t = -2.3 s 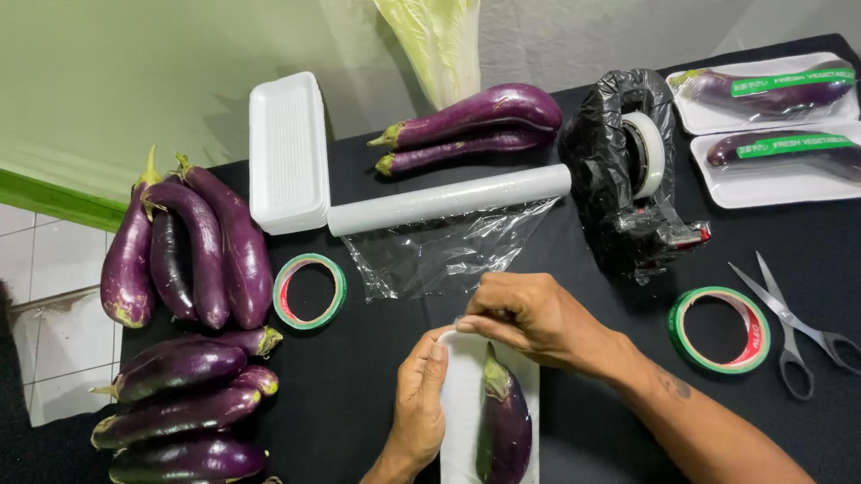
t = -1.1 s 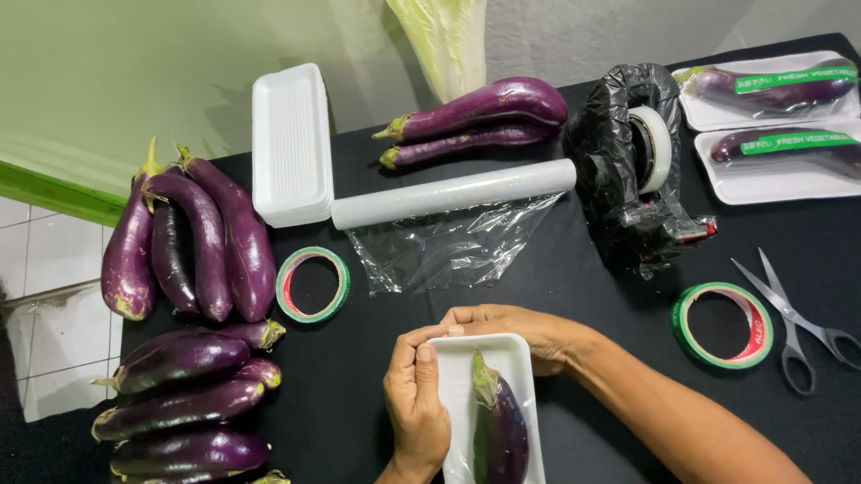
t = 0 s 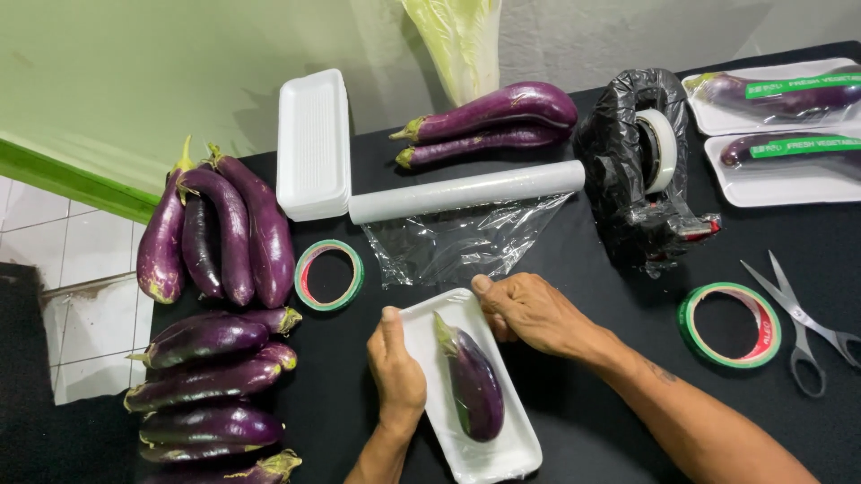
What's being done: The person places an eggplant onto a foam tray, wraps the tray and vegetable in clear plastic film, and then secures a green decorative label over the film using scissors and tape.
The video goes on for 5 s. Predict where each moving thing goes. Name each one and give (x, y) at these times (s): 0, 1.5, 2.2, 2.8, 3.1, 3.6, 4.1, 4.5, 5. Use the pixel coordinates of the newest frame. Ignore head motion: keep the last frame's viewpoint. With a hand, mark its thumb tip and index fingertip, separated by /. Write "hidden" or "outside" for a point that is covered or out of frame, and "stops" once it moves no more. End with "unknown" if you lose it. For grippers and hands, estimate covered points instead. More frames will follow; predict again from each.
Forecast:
film-wrapped foam tray with eggplant: (468, 387) (480, 405) (492, 401) (482, 395) (474, 390) (464, 385) (463, 386) (442, 391) (461, 397)
left hand: (384, 310)/(420, 330) (460, 429)/(533, 368) (460, 410)/(536, 382) (442, 383)/(526, 376) (423, 378)/(522, 384) (394, 362)/(519, 389) (412, 371)/(524, 416) (376, 369)/(512, 395) (402, 383)/(518, 369)
right hand: (474, 279)/(512, 330) (515, 335)/(482, 321) (490, 333)/(488, 324) (531, 346)/(543, 345) (534, 345)/(537, 348) (552, 321)/(526, 320) (552, 313)/(535, 323) (539, 365)/(509, 316) (560, 296)/(562, 313)

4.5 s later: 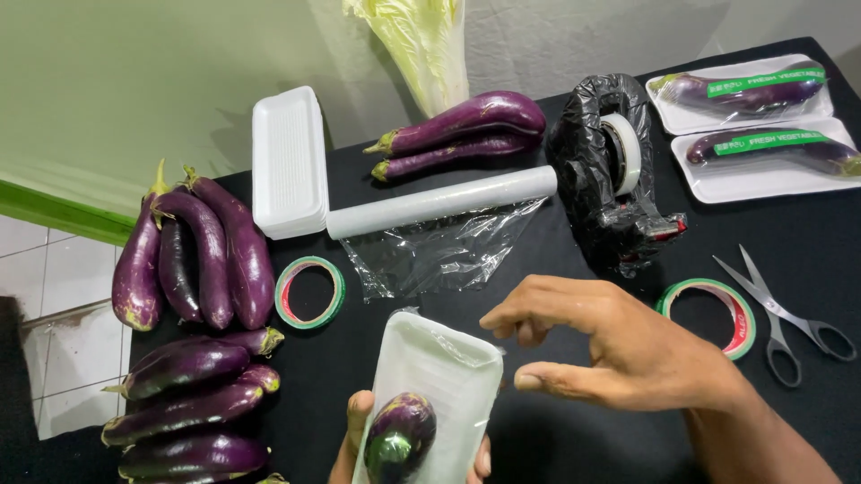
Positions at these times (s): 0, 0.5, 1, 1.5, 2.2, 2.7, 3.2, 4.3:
film-wrapped foam tray with eggplant: (425, 410) (443, 416) (467, 426) (484, 422) (498, 424) (495, 426) (491, 424) (470, 411)
left hand: (357, 393)/(496, 409) (383, 405)/(502, 382) (428, 448)/(518, 437) (468, 460)/(521, 425) (472, 463)/(531, 437) (451, 449)/(534, 447) (444, 459)/(529, 448) (419, 373)/(425, 339)
right hand: (515, 383)/(485, 333) (535, 310)/(538, 326) (502, 362)/(486, 336) (485, 347)/(500, 363) (492, 349)/(512, 349) (504, 348)/(477, 340) (507, 319)/(522, 335) (499, 342)/(513, 344)

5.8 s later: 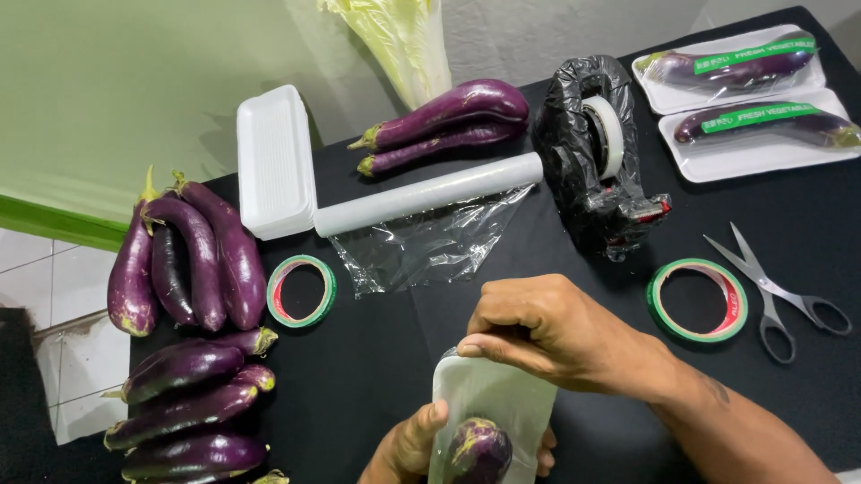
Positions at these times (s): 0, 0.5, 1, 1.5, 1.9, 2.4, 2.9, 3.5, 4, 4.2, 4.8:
film-wrapped foam tray with eggplant: (490, 422) (486, 429) (468, 426) (447, 412) (440, 406) (460, 392) (461, 397) (460, 386) (464, 392) (464, 391) (497, 394)
left hand: (441, 404)/(544, 422) (447, 415)/(537, 402) (431, 393)/(517, 384) (383, 367)/(436, 298) (375, 358)/(421, 292) (401, 339)/(423, 317) (390, 335)/(424, 326) (377, 328)/(404, 347) (371, 326)/(409, 327) (369, 324)/(411, 329) (408, 320)/(444, 319)
right hand: (462, 350)/(474, 350) (456, 338)/(479, 352) (438, 350)/(457, 362) (431, 365)/(401, 347) (448, 316)/(421, 327) (452, 293)/(488, 319) (440, 299)/(476, 327) (443, 280)/(459, 305) (441, 287)/(469, 332) (444, 288)/(482, 322) (441, 293)/(486, 315)

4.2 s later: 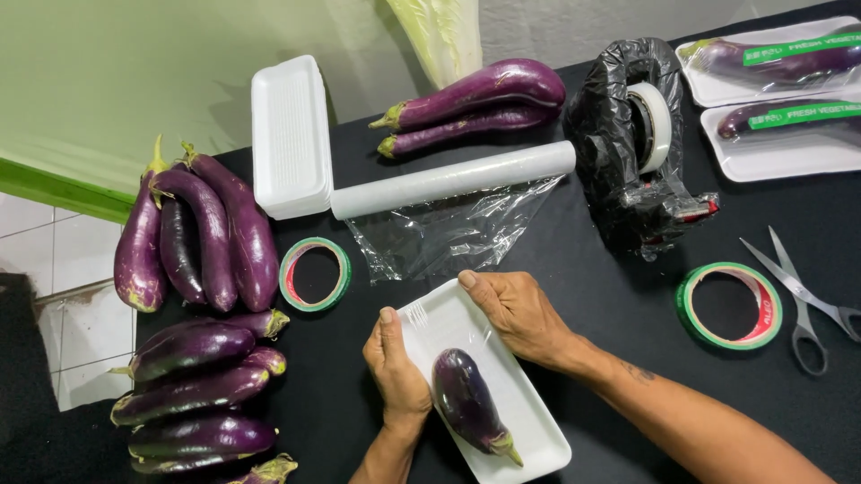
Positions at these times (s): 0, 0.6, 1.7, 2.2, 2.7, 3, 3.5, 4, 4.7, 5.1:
film-wrapped foam tray with eggplant: (479, 384) (513, 389) (506, 398) (508, 396) (508, 396) (511, 400) (514, 399) (514, 401) (516, 405) outside
left hand: (383, 311)/(424, 318) (424, 310)/(460, 310) (449, 307)/(445, 342) (452, 308)/(454, 344) (449, 315)/(465, 323) (454, 316)/(468, 325) (457, 317)/(471, 324) (458, 318)/(472, 325) (459, 322)/(472, 322) outside
right hand: (464, 279)/(500, 315) (460, 284)/(505, 309) (697, 178)/(667, 196) (683, 238)/(674, 238) (697, 221)/(691, 237) (698, 223)/(697, 242) (668, 216)/(655, 229) (656, 221)/(640, 236) (692, 242)/(681, 258) outside

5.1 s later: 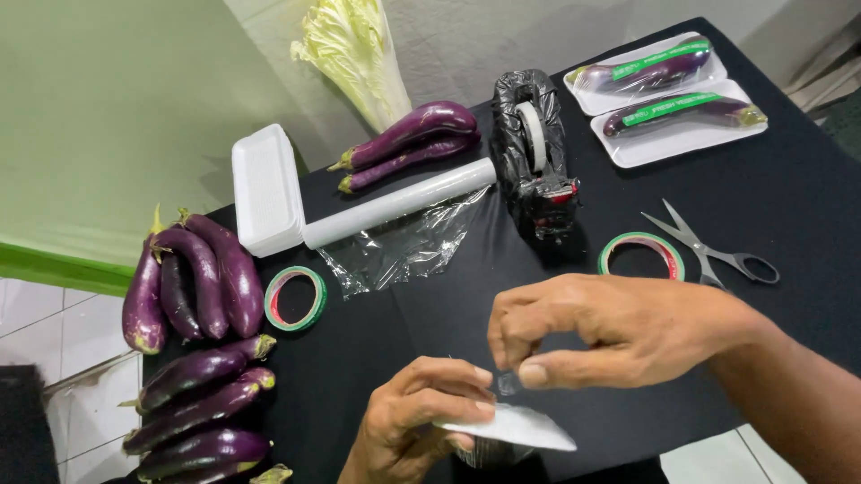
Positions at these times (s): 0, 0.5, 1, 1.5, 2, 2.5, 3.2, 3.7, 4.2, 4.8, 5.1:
film-wrapped foam tray with eggplant: (500, 433) (504, 458) (524, 446) (456, 357) (461, 354) (460, 354) (464, 353) (468, 403) (475, 396) (394, 341) (490, 374)
left hand: (467, 440)/(486, 419) (478, 463)/(471, 437) (499, 459)/(489, 438) (370, 317)/(380, 310) (379, 317)/(387, 303) (379, 317)/(389, 303) (379, 315)/(390, 301) (420, 386)/(441, 379) (424, 387)/(444, 383) (311, 377)/(319, 353) (371, 424)/(394, 423)
right hand: (517, 380)/(526, 385) (505, 430)/(508, 434) (489, 434)/(486, 370) (598, 177)/(588, 164) (564, 158)/(554, 164) (562, 201)/(568, 213) (580, 212)/(575, 219) (515, 377)/(543, 372) (496, 398)/(505, 379) (504, 270)/(447, 302) (509, 242)/(481, 276)

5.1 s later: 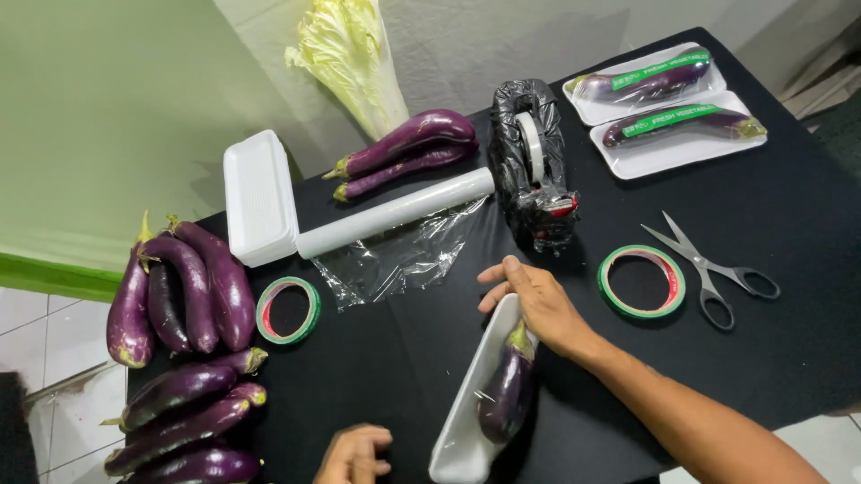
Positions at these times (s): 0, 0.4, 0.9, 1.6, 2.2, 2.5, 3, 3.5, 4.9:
film-wrapped foam tray with eggplant: (487, 390) (479, 384) (474, 384) (474, 387) (482, 441) (479, 462) (478, 462) (474, 440) (467, 371)
left hand: (363, 440)/(388, 438) (459, 348)/(534, 370) (455, 349)/(526, 367) (457, 352)/(524, 367) outside/(509, 378) outside/(500, 440) outside/(482, 441) (455, 452)/(464, 447) (385, 326)/(409, 312)
right hand: (507, 255)/(479, 288) (465, 268)/(451, 275) (557, 181)/(551, 194) (558, 216)/(562, 233) (531, 379)/(538, 391) (499, 447)/(531, 443) (499, 452)/(521, 430) (478, 435)/(493, 414) (559, 187)/(549, 186)

